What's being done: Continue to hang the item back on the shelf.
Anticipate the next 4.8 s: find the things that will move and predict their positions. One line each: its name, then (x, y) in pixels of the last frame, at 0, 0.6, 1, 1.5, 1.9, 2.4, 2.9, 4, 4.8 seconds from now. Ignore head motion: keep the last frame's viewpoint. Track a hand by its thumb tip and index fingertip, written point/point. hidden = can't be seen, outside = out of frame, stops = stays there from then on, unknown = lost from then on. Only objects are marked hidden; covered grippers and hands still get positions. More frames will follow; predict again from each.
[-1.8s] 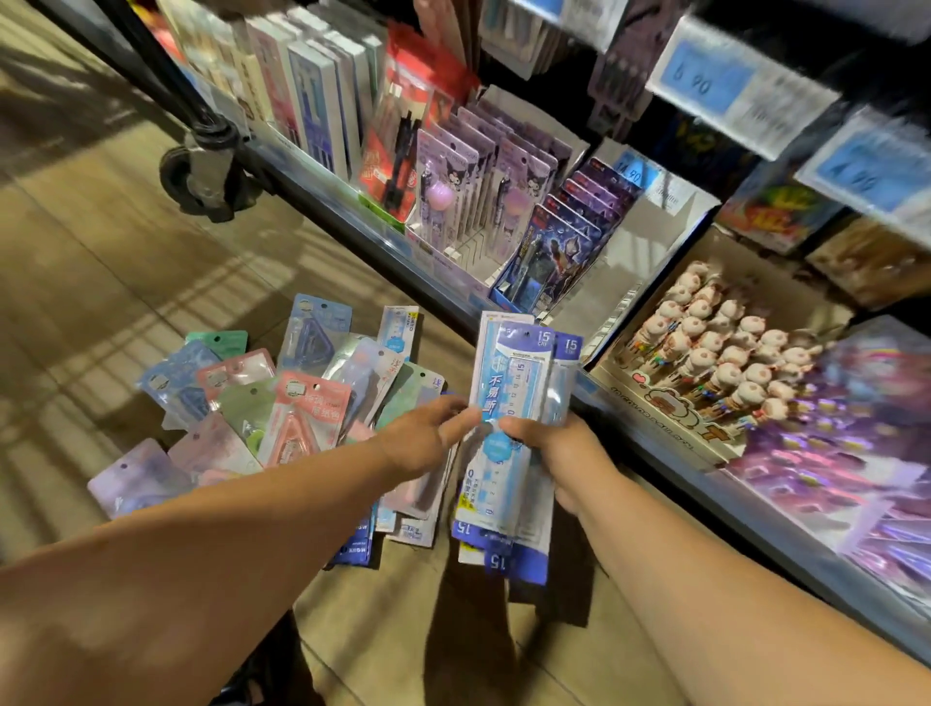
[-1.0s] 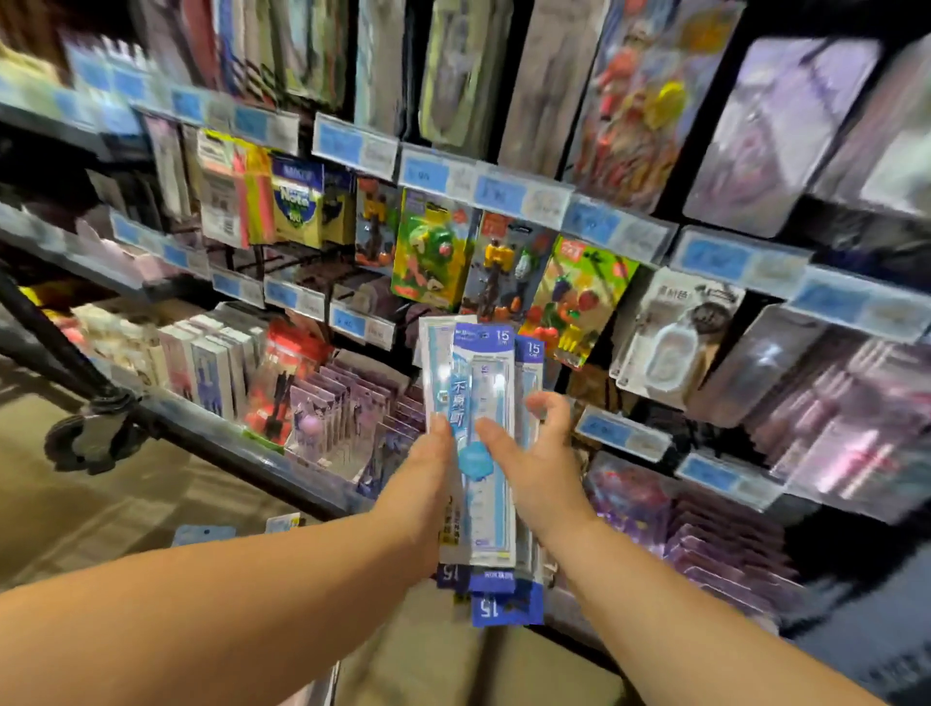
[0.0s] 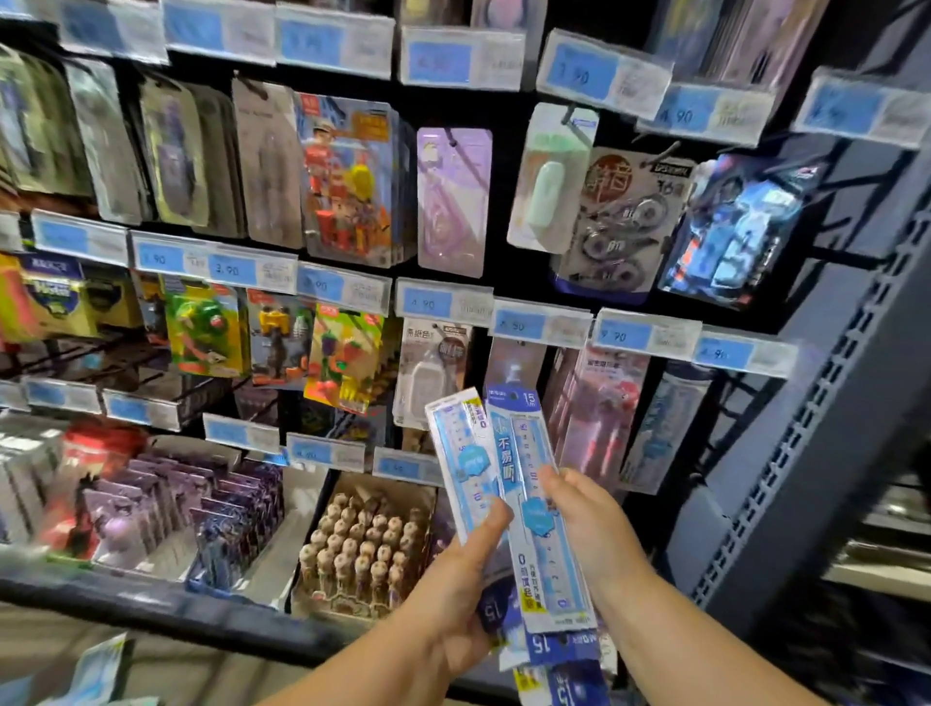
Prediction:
stack of blue packaged rulers: (509, 531) (506, 521) (498, 533) (518, 545) (553, 540) (576, 533) (578, 539) (554, 556) (534, 552)
blue packaged ruler: (537, 507) (611, 529) (643, 567) (745, 509) (754, 504) (748, 472) (750, 459) stops
blue packaged ruler: hidden hidden hidden (534, 537) (565, 531) (587, 525) (589, 529) (579, 530) (562, 524)
left hand: (518, 506)/(542, 513) (533, 518)/(555, 523) (549, 547)/(547, 525) (550, 531)/(536, 509) (581, 528)/(565, 514) (606, 519)/(592, 505) (604, 525)/(595, 511) (558, 508)/(576, 515) (564, 511)/(568, 512)
right hand: (539, 467)/(524, 485) (559, 459)/(558, 456) (567, 458)/(565, 459) (633, 480)/(634, 447) (674, 486)/(677, 456) (689, 465)/(689, 434) (658, 444)/(659, 429) (572, 490)/(566, 505) (554, 493)/(544, 478)

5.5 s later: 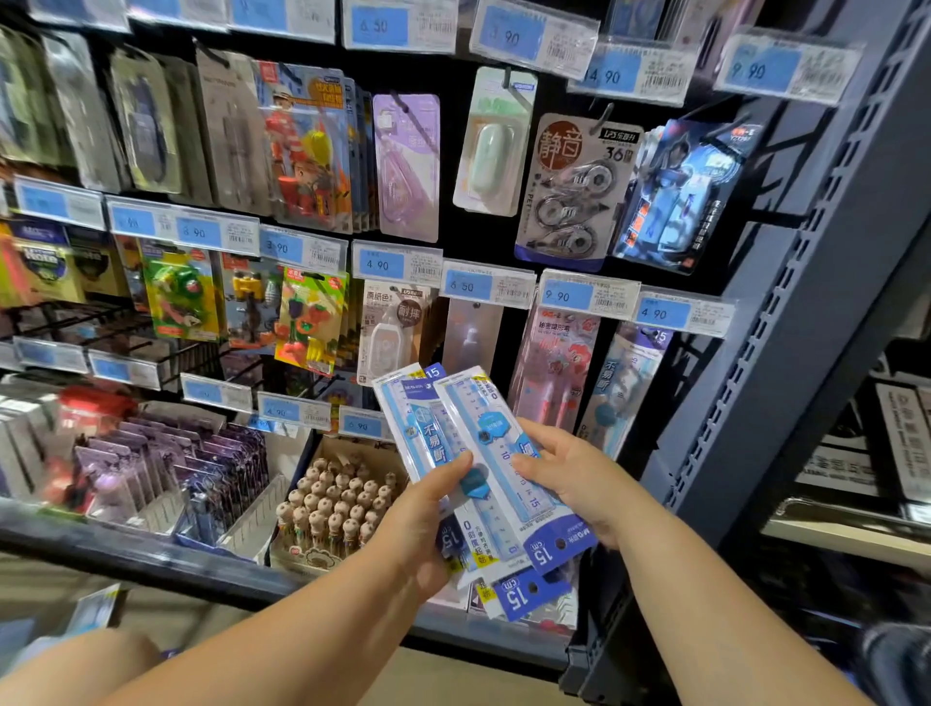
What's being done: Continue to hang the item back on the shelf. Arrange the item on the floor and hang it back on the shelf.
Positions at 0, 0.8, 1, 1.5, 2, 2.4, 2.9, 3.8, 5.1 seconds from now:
stack of blue packaged rulers: (458, 488) (408, 465) (426, 490) (493, 512) (491, 490) (495, 487) (498, 478) (465, 471) (485, 475)
blue packaged ruler: (512, 469) (532, 427) (549, 426) (599, 406) (633, 434) (640, 424) (633, 415) (620, 401) (620, 401)
blue packaged ruler: hidden hidden hidden (499, 501) (504, 482) (508, 473) (513, 466) (476, 470) (613, 435)
left hand: (478, 459)/(490, 453) (435, 446)/(427, 438) (456, 473)/(447, 459) (505, 499)/(505, 488) (501, 476)/(502, 465) (505, 469)/(508, 459) (509, 459)/(511, 449) (485, 448)/(485, 439) (497, 465)/(503, 462)
right hand: (507, 458)/(496, 424) (581, 430)/(591, 410) (595, 407)/(610, 392) (577, 414)/(600, 394) (628, 441)/(651, 398) (641, 435)/(666, 392) (641, 420)/(668, 384) (473, 502)/(498, 461) (615, 476)/(604, 457)

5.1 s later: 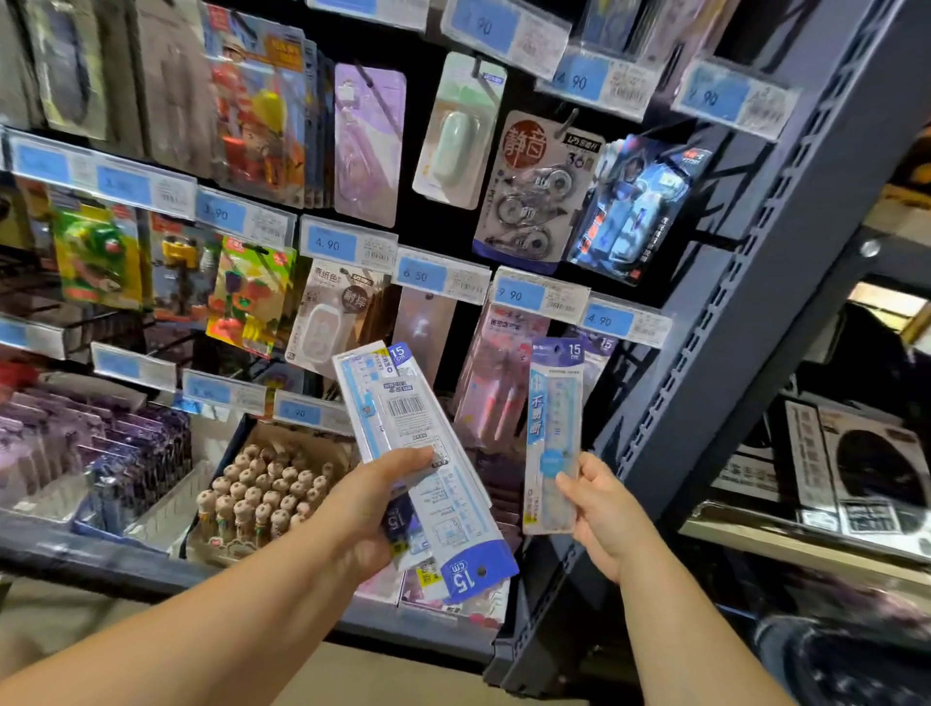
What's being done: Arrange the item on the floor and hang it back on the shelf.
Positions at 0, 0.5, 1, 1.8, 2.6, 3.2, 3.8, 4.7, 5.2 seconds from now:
stack of blue packaged rulers: (425, 469) (444, 465) (453, 465) (452, 449) (409, 444) (389, 447) (336, 444) (401, 492) (412, 495)
blue packaged ruler: (553, 435) (584, 423) (589, 414) (568, 385) stops
blue packaged ruler: (441, 488) (462, 484) (472, 484) (474, 467) (463, 458) (460, 467) (475, 502) (530, 434) (553, 425)
blue packaged ruler: hidden hidden hidden hidden hidden (376, 420) (330, 423) (395, 466) (407, 469)
left hand: (438, 460)/(444, 457) (460, 454)/(464, 449) (468, 456)/(472, 449) (467, 441)/(471, 435) (431, 428)/(450, 436) (423, 445)/(433, 438) (372, 446)/(373, 443) (433, 504)/(428, 502) (443, 512)/(440, 499)
right hand: (553, 475)/(544, 456) (569, 460)/(568, 443) (572, 444)/(572, 421) (555, 432)/(553, 420) (439, 476)/(448, 450) (453, 511)/(461, 449) (497, 524)/(471, 463) (519, 428)/(566, 427) (561, 420)/(588, 407)

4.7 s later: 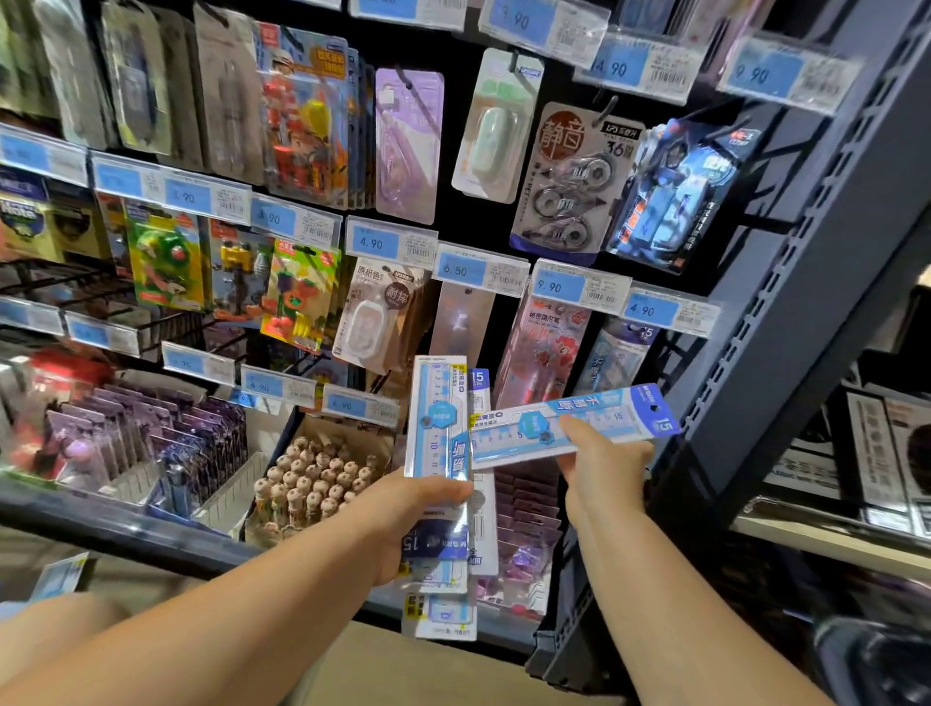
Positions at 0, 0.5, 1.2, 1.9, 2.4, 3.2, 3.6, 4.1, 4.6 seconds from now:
stack of blue packaged rulers: (444, 480) (455, 483) (463, 478) (482, 460) (481, 470) (462, 471) (431, 463) (390, 439) (384, 437)
blue packaged ruler: (570, 425) (593, 416) (614, 431) (618, 407) (606, 382) stops
blue packaged ruler: (438, 456) (450, 458) (461, 449) (481, 431) (479, 439) (466, 432) (481, 440) (476, 468) (480, 456)
left hand: (475, 492)/(470, 491) (486, 500)/(482, 488) (505, 485)/(491, 482) (512, 463)/(511, 459) (506, 459)/(511, 449) (430, 410)/(487, 431) (449, 425)/(475, 436) (417, 412)/(428, 420) (413, 422)/(417, 432)
right hand: (559, 419)/(606, 419) (601, 412)/(629, 398) (620, 413)/(627, 385) (633, 391)/(639, 375) (482, 429)/(502, 453) (484, 418)/(481, 405) (493, 422)/(488, 436) (493, 444)/(471, 424) (524, 496)/(519, 440)

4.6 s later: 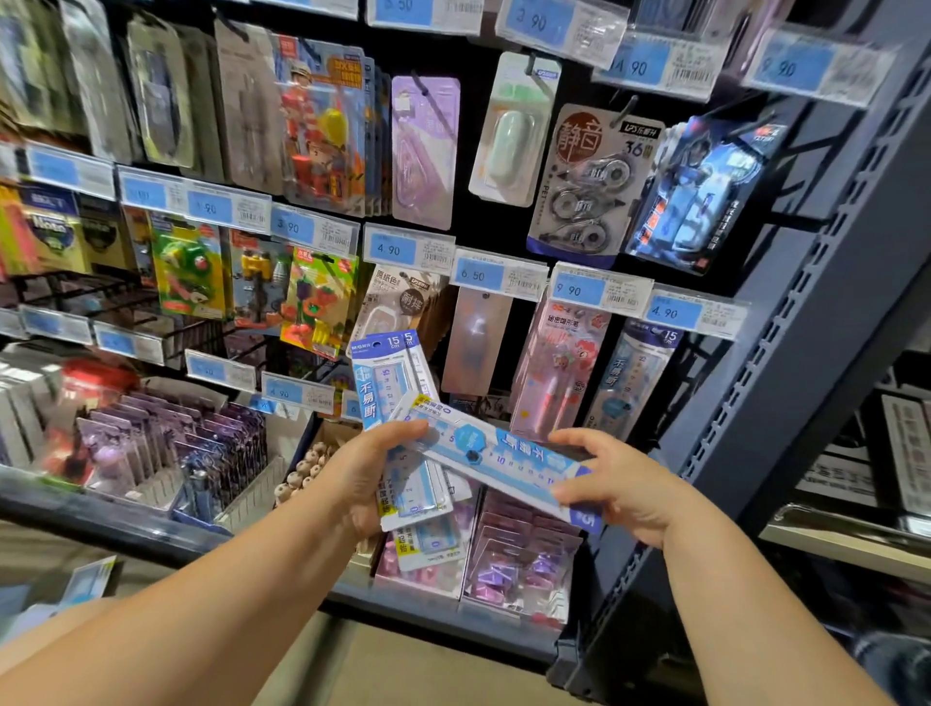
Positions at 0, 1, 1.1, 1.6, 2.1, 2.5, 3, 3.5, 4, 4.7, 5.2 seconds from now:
stack of blue packaged rulers: (404, 444) (477, 479) (476, 478) (494, 473) (492, 463) (480, 472) (490, 471) (490, 467) (502, 472) (505, 464) (502, 462)
blue packaged ruler: (502, 463) (632, 442) (641, 435) (650, 418) (638, 378) (638, 378) (638, 378) (638, 378) hidden hidden hidden
blue packaged ruler: hidden hidden hidden hidden hidden (545, 445) (581, 441) (585, 444) (643, 426) (629, 397) (634, 384)
blue packaged ruler: (399, 429) (481, 467) (482, 465) (507, 454) (496, 443) (485, 456) (498, 455) (496, 452) (514, 456) (517, 448) (508, 446)
left hand: (433, 429)/(437, 438) (505, 466)/(509, 459) (506, 464)/(508, 459) (526, 462)/(529, 457) (519, 445)/(520, 458) (509, 459)/(523, 458) (516, 454)/(522, 451) (513, 451)/(521, 447) (530, 457)/(538, 457) (531, 447)/(541, 452) (514, 421)/(537, 432)
right hand: (546, 504)/(540, 446) (633, 431)/(640, 401) (642, 427)/(647, 392) (659, 405)/(663, 377) (546, 402)/(551, 404) (540, 412)/(547, 428) (570, 394)/(577, 375) (562, 428)/(561, 422) (643, 422)/(641, 403) (631, 406)/(660, 380) (518, 426)/(519, 445)

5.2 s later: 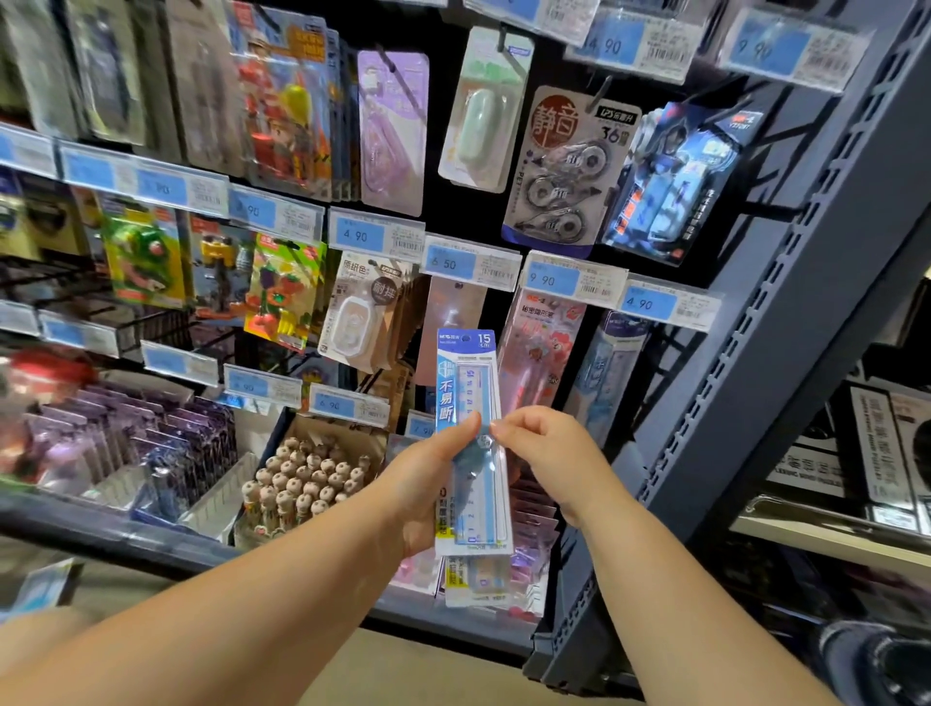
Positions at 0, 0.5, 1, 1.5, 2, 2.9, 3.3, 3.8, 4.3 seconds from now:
stack of blue packaged rulers: (471, 457) (469, 459) (445, 470) (460, 468) (466, 470) (470, 460) (465, 453) (468, 434) (463, 430)
blue packaged ruler: (470, 441) (476, 436) (512, 417) (614, 417) (619, 410) (611, 370) stops
blue packaged ruler: hidden hidden hidden (463, 479) (470, 481) (478, 473) (480, 466) (534, 450) (531, 447)
left hand: (483, 414)/(507, 426) (444, 387)/(511, 413) (448, 385)/(495, 440) (460, 409)/(509, 443) (461, 408)/(494, 415) (450, 405)/(489, 411) (441, 409)/(480, 414) (466, 411)/(501, 410) (479, 414)/(503, 406)
right hand: (488, 420)/(489, 439) (480, 421)/(470, 409) (519, 407)/(505, 394) (626, 424)/(616, 403) (640, 419)/(633, 396) (483, 417)/(498, 434) (465, 432)/(493, 446) (533, 413)/(536, 407) (533, 410)/(523, 411)

